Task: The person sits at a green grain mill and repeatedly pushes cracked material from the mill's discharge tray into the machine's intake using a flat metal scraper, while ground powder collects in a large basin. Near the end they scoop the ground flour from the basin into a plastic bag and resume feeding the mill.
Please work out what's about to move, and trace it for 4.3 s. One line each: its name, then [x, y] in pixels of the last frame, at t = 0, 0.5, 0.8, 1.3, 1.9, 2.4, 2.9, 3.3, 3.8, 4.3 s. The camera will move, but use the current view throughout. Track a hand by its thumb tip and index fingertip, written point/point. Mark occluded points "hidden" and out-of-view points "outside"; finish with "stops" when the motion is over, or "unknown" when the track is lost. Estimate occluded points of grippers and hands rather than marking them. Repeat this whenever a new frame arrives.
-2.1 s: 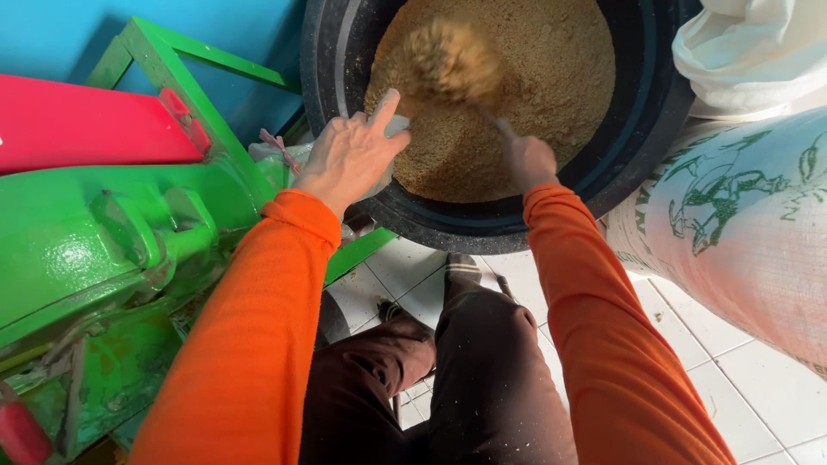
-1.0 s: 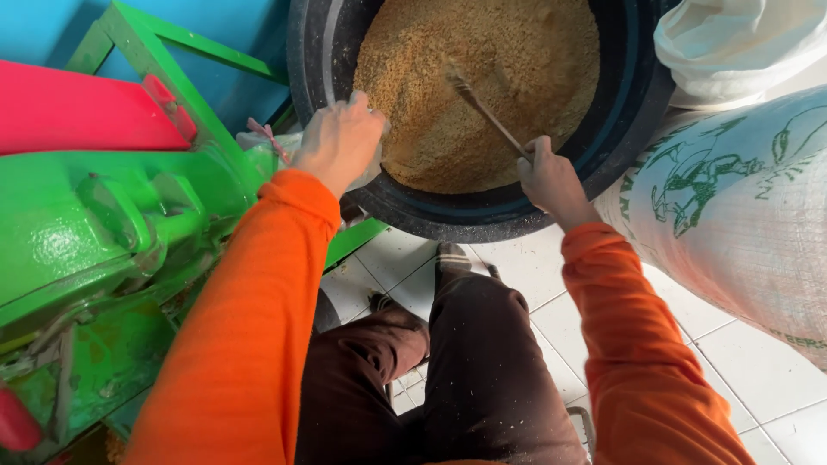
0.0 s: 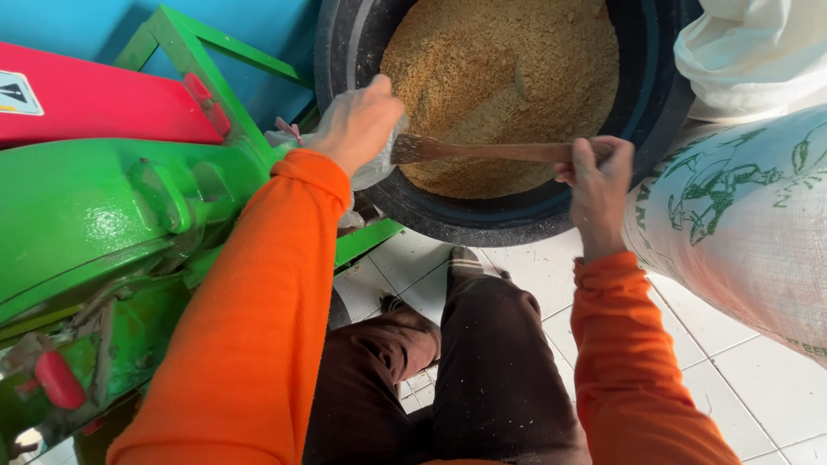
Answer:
long flat scraper: [498, 151] [492, 117] [437, 131] [427, 140] [425, 138] [423, 136] [433, 135] [440, 134] [512, 127] [500, 149]
left hand: [390, 109]/[392, 116] [412, 129]/[412, 131] [415, 129]/[418, 133] [413, 123]/[413, 125] [395, 130]/[396, 134] [405, 125]/[408, 130] [400, 122]/[406, 121] [407, 92]/[406, 91] [393, 105]/[407, 93] [397, 145]/[397, 137]
right hand: [577, 123]/[589, 123] [562, 70]/[568, 78] [475, 87]/[478, 99] [417, 100]/[415, 111] [316, 104]/[303, 101] [420, 119]/[420, 121] [372, 131]/[369, 126] [466, 107]/[465, 113] [550, 132]/[553, 123] [517, 164]/[525, 154]

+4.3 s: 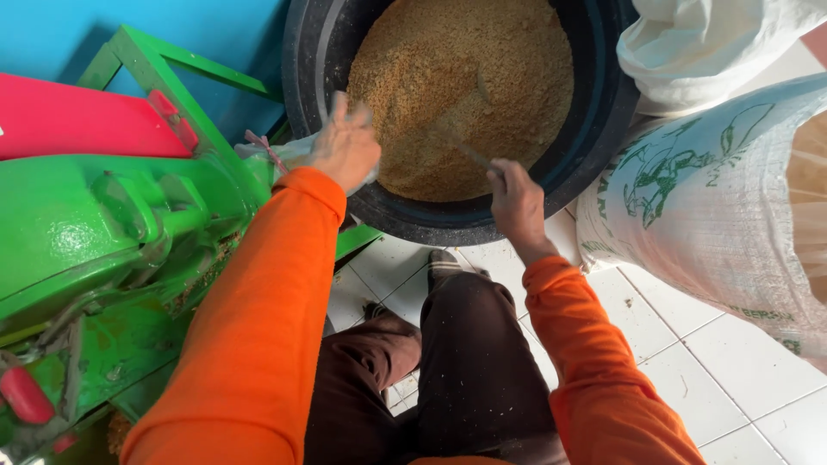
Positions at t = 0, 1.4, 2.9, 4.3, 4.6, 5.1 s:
long flat scraper: [470, 152] hidden [329, 371] [273, 371] [285, 375] [272, 355]
clear plastic bag: [326, 155] [333, 172] stops
left hand: [370, 153]/[369, 146] [334, 391]/[318, 334] [314, 306]/[297, 285] [303, 265]/[277, 246] [304, 255]/[281, 243] [292, 250]/[274, 228]
right hand: [487, 166]/[494, 156] [508, 166]/[495, 155] [399, 414]/[450, 403] [359, 401]/[374, 422] [376, 409]/[399, 433] [352, 385]/[360, 405]

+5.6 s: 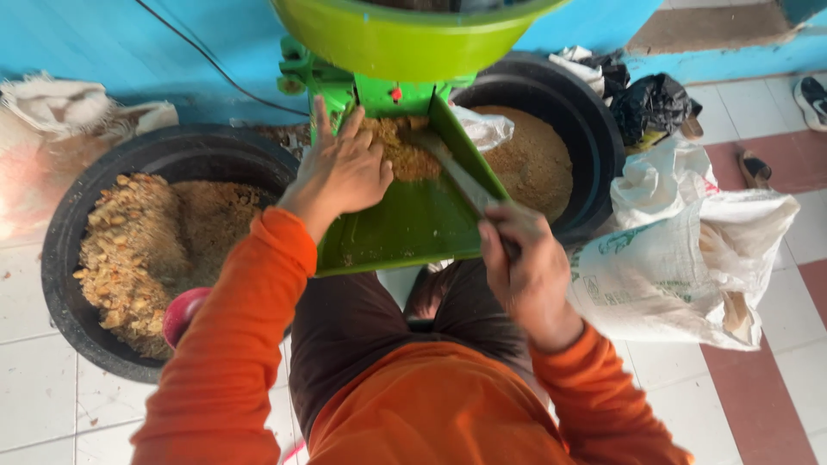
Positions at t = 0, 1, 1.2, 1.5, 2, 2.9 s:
long flat scraper: [464, 180] [440, 192] [429, 176] [497, 202] [469, 191] [422, 193]
left hand: [387, 162]/[361, 168] [384, 174]/[351, 197] [385, 175]/[350, 198] [395, 164]/[368, 172] [391, 167]/[378, 165] [362, 178]/[348, 182]
right hand: [484, 227]/[510, 228] [454, 239]/[477, 236] [451, 234]/[471, 229] [529, 250]/[561, 250] [499, 233]/[529, 236] [430, 250]/[453, 247]

